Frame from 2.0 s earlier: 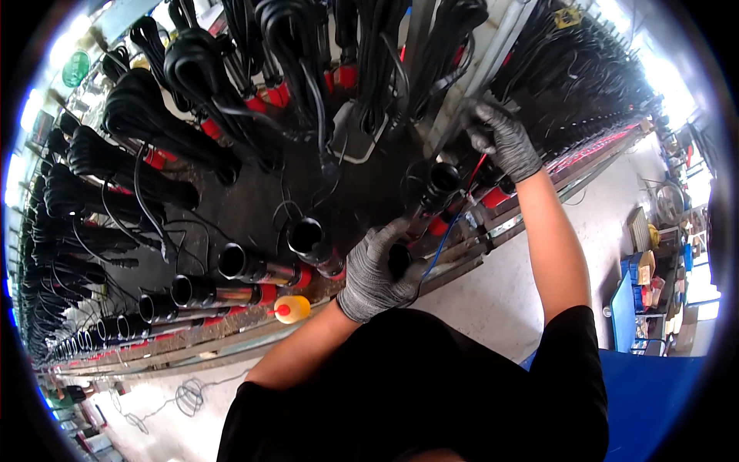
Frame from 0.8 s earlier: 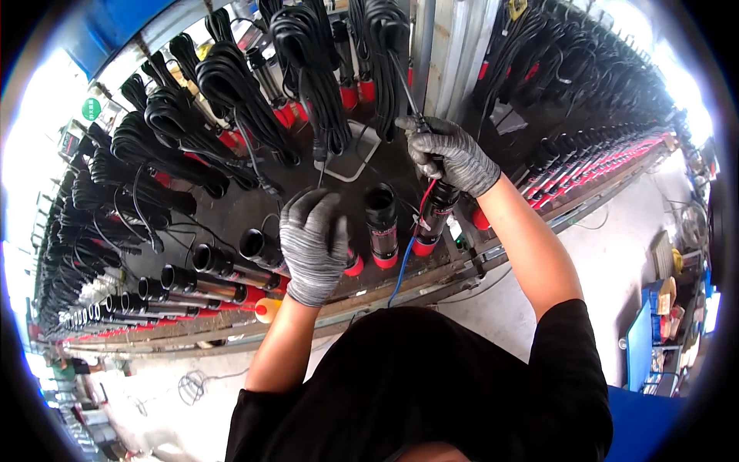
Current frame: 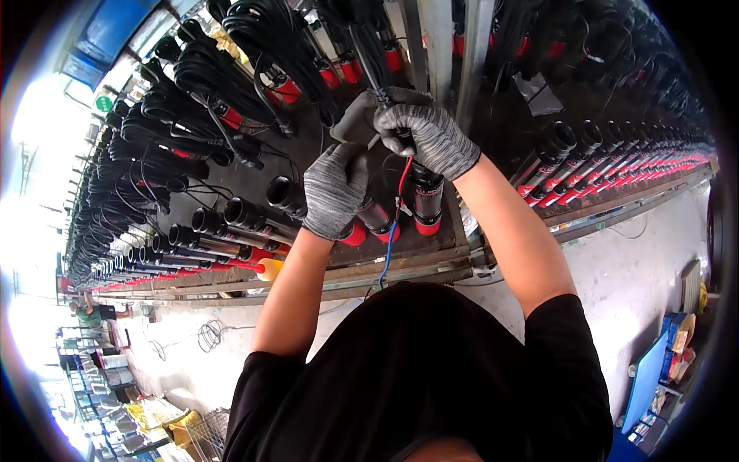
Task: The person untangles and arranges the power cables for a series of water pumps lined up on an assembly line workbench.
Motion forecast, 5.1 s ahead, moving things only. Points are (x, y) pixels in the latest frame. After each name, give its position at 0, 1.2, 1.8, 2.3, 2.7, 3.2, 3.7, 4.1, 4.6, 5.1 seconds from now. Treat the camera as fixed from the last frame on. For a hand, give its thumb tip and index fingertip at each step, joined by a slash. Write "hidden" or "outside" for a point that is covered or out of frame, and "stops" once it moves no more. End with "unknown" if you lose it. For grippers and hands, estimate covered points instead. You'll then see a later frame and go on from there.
blue test cable with red lead and socket: (400, 202) (392, 197) (393, 194) (389, 195) (389, 198) (390, 200) (388, 202) (397, 201) (577, 140) (588, 115)
steel pump with red base: (369, 210) (364, 234) (362, 230) (356, 229) (366, 239) (375, 244) (365, 245) (353, 216) (375, 206) (389, 206)
bundled black power cord with plug: (364, 52) (371, 75) (369, 69) (366, 68) (372, 66) (371, 66) (369, 67) (354, 37) (347, 36) (347, 36)
left hand: (361, 158)/(362, 148) (361, 245)/(362, 238) (364, 243)/(366, 238) (358, 235)/(358, 231) (386, 242)/(369, 206) (398, 249)/(378, 209) (392, 245)/(370, 207) (379, 208)/(357, 180) (349, 161)/(344, 147) (346, 163)/(340, 151)
right hand: (383, 121)/(367, 111) (383, 109)/(370, 115) (386, 109)/(374, 114) (383, 107)/(370, 113) (390, 106)/(376, 113) (393, 97)/(378, 112) (393, 94)/(374, 110) (379, 101)/(367, 102) (617, 62)/(611, 43) (590, 18)/(581, 3)

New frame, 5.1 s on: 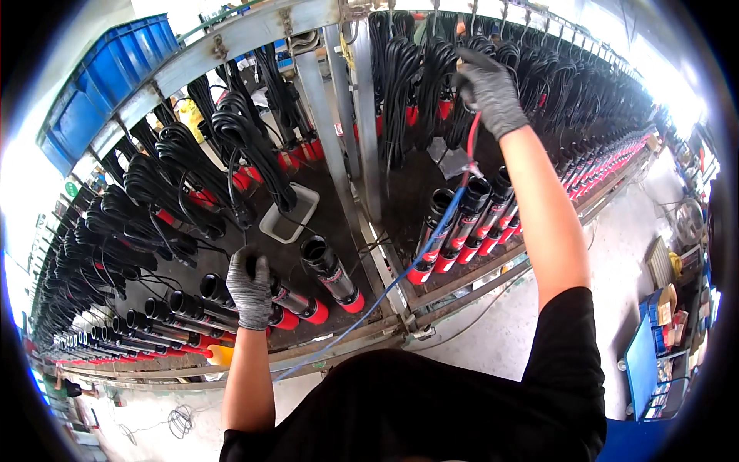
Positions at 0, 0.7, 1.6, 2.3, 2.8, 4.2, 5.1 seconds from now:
blue test cable with red lead and socket: (470, 170) (424, 188) (410, 245) (413, 246) (411, 248) (410, 246) (423, 238)
steel pump with red base: (333, 275) (333, 275) (332, 284) (341, 285) (355, 314) (333, 275) (337, 273)
bundled black power cord with plug: (396, 98) (396, 98) (400, 104) (410, 97) (406, 104) (405, 134) (405, 116)
left hand: (260, 260)/(255, 250) (259, 260)/(253, 252) (314, 233)/(313, 226) (313, 237)/(317, 232) (341, 319)/(341, 312) (327, 228)/(324, 225) (389, 339)/(385, 332)
right hand: (460, 74)/(453, 61) (400, 127)/(407, 129) (403, 169)/(405, 173) (404, 175)/(402, 169) (407, 167)/(399, 171) (426, 155)/(410, 158) (432, 142)/(411, 151)

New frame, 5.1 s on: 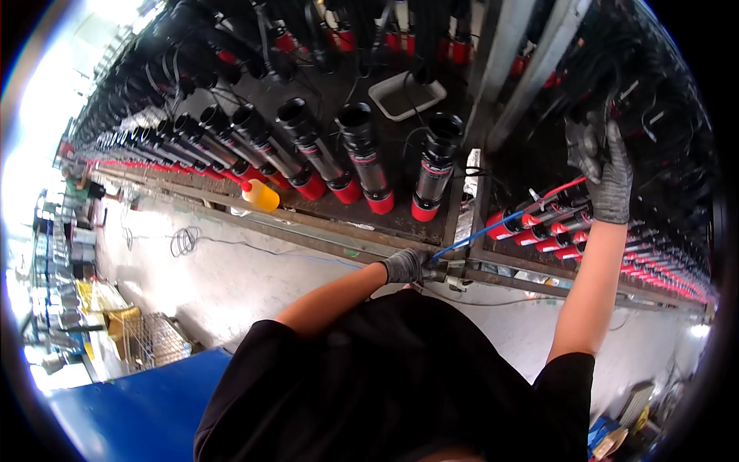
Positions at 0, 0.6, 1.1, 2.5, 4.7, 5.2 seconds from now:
blue test cable with red lead and socket: (538, 202) (494, 230) (418, 364) (595, 368) (604, 400) (634, 404)
left hand: (432, 271)/(432, 262) (292, 349)/(293, 346) (345, 371)/(341, 366) (473, 346)/(470, 340) (555, 359)/(549, 357) (671, 380)/(671, 376)
right hand: (612, 124)/(586, 115) (595, 88)/(581, 76) (667, 214)/(663, 175) unknown

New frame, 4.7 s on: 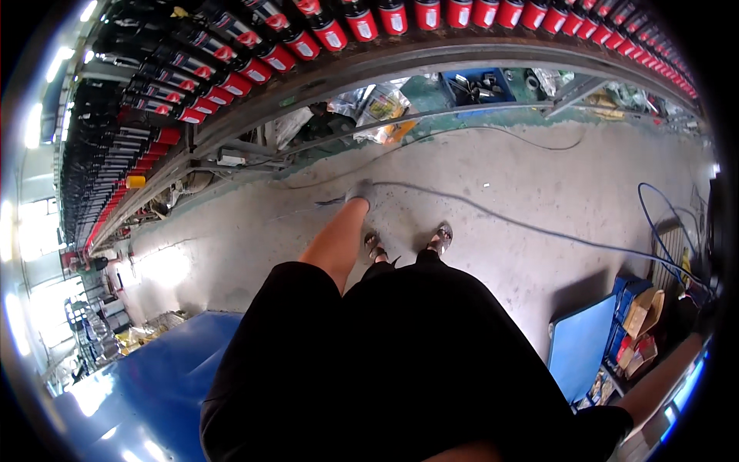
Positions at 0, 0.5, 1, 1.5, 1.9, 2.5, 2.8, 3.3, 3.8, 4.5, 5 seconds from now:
blue test cable with red lead and socket: (543, 231) (610, 228) (566, 287) (548, 250) (542, 240) (496, 186) (483, 171) (442, 146) (362, 142) (132, 77) (163, 70)
steel pump with red base and label: (163, 108) (163, 108) (163, 108) (163, 108) (163, 108) (163, 108) (163, 108) (163, 108) (159, 112) (164, 127) (161, 124)
left hand: (373, 185)/(368, 185) (629, 129)/(625, 123) (618, 145)/(631, 141) (296, 253)/(292, 248) (309, 298)/(312, 298) (272, 275)/(274, 274) (235, 225)/(237, 223) (125, 102)/(118, 99) (133, 101)/(132, 98) (134, 141)/(132, 136) (131, 137)/(129, 133)

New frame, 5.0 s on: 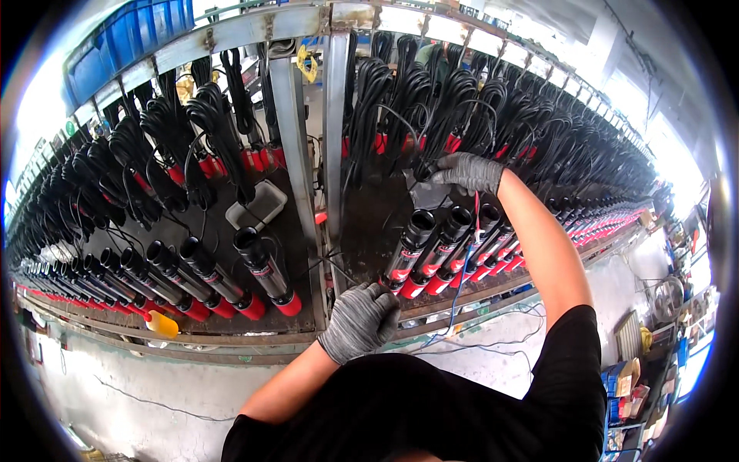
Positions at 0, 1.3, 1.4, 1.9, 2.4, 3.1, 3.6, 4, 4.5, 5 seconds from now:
blue test cable with red lead and socket: (473, 240) (456, 275) (457, 281) (457, 282) (458, 282) (458, 292) (459, 295) (461, 297) (454, 286) (448, 279)
steel pump with red base and label: (379, 298) (371, 276) (373, 277) (363, 296) (359, 308) (362, 304) stops
bundled black power cord with plug: (406, 110) (409, 110) (411, 112) (410, 109) (408, 109) (406, 113) (406, 111) (407, 112) (402, 110) (421, 133)
left hand: (394, 312)/(395, 304) (402, 236)/(399, 233) (402, 242)/(399, 239) (386, 283)/(388, 276) (372, 308)/(375, 305) (372, 304)/(370, 303) (374, 297)/(369, 298) (373, 296)/(370, 297) (381, 294)/(381, 290) (389, 307)/(386, 286)
right hand: (437, 180)/(438, 182) (425, 177)/(427, 169) (426, 179)/(427, 172) (427, 180)/(427, 177) (426, 179)/(426, 181) (419, 180)/(421, 180) (420, 178)/(424, 175) (423, 179)/(425, 177) (420, 181)/(426, 171) (433, 175)/(431, 176)

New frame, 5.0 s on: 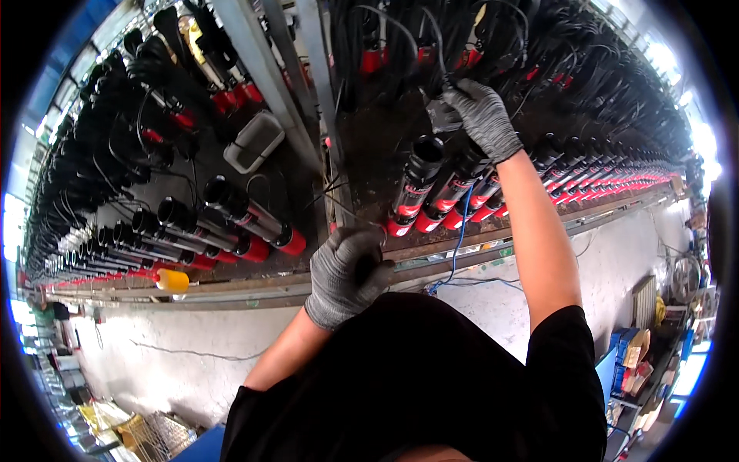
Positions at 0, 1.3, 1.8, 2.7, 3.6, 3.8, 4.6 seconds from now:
steel pump with red base and label: (367, 248) (375, 247) (376, 239) (380, 192) (374, 184) (360, 179) (368, 148)
bundled black power cord with plug: (352, 46) (352, 46) (352, 46) (362, 28) (366, 43) (370, 46) (364, 23)
bundled black power cord with plug: (427, 40) (418, 39) (419, 37) (417, 2) stops
left hand: (385, 262)/(379, 237) (400, 256)/(377, 211) (402, 247)/(378, 203) (389, 140)/(384, 114) (399, 130)/(409, 123) (366, 114)/(374, 111) (371, 94)/(383, 78)
right hand: (446, 92)/(445, 93) (451, 87)/(447, 86) (449, 89)/(446, 85) (431, 101)/(436, 97) (420, 141)/(429, 108) (421, 141)/(428, 112) (422, 128)/(435, 109)

